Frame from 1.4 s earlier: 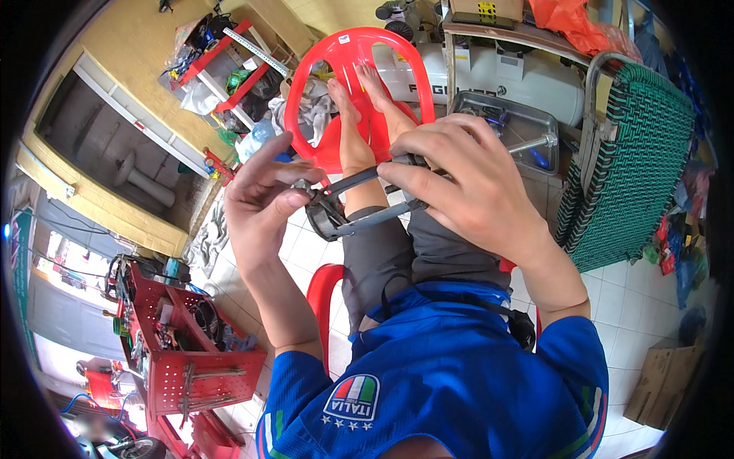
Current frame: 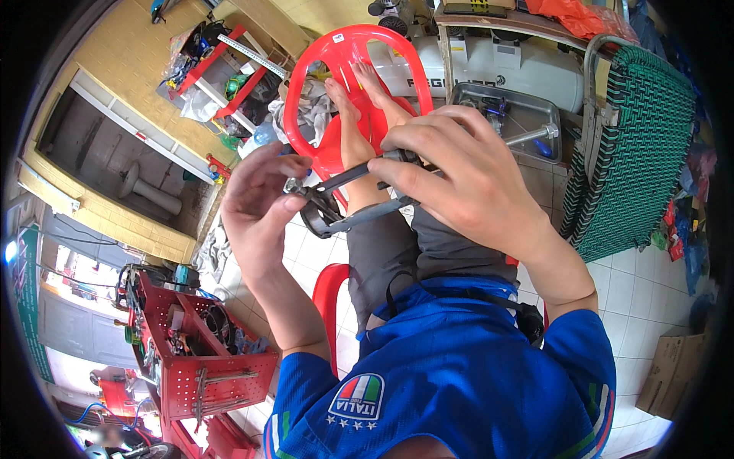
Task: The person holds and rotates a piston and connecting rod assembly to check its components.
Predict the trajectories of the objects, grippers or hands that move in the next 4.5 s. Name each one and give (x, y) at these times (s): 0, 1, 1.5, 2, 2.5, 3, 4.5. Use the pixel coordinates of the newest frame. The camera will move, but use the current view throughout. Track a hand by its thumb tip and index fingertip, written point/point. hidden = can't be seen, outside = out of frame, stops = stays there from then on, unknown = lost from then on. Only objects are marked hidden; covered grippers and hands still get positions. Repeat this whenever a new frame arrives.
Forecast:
metal cylindrical puller tool with bolts: (362, 197) (383, 122) (382, 125) (369, 131) (366, 135) (362, 139) (365, 144)
left hand: (294, 199)/(270, 139) (344, 177)/(326, 159) (332, 173)/(342, 156) (323, 170)/(324, 159) (319, 174)/(322, 152) (294, 172)/(318, 154) (294, 191)/(335, 162)
right hand: (406, 182)/(384, 164) (438, 144)/(426, 99) (428, 151)/(422, 102) (418, 148)/(422, 113) (424, 164)/(423, 114) (422, 154)/(421, 118) (421, 168)/(412, 111)

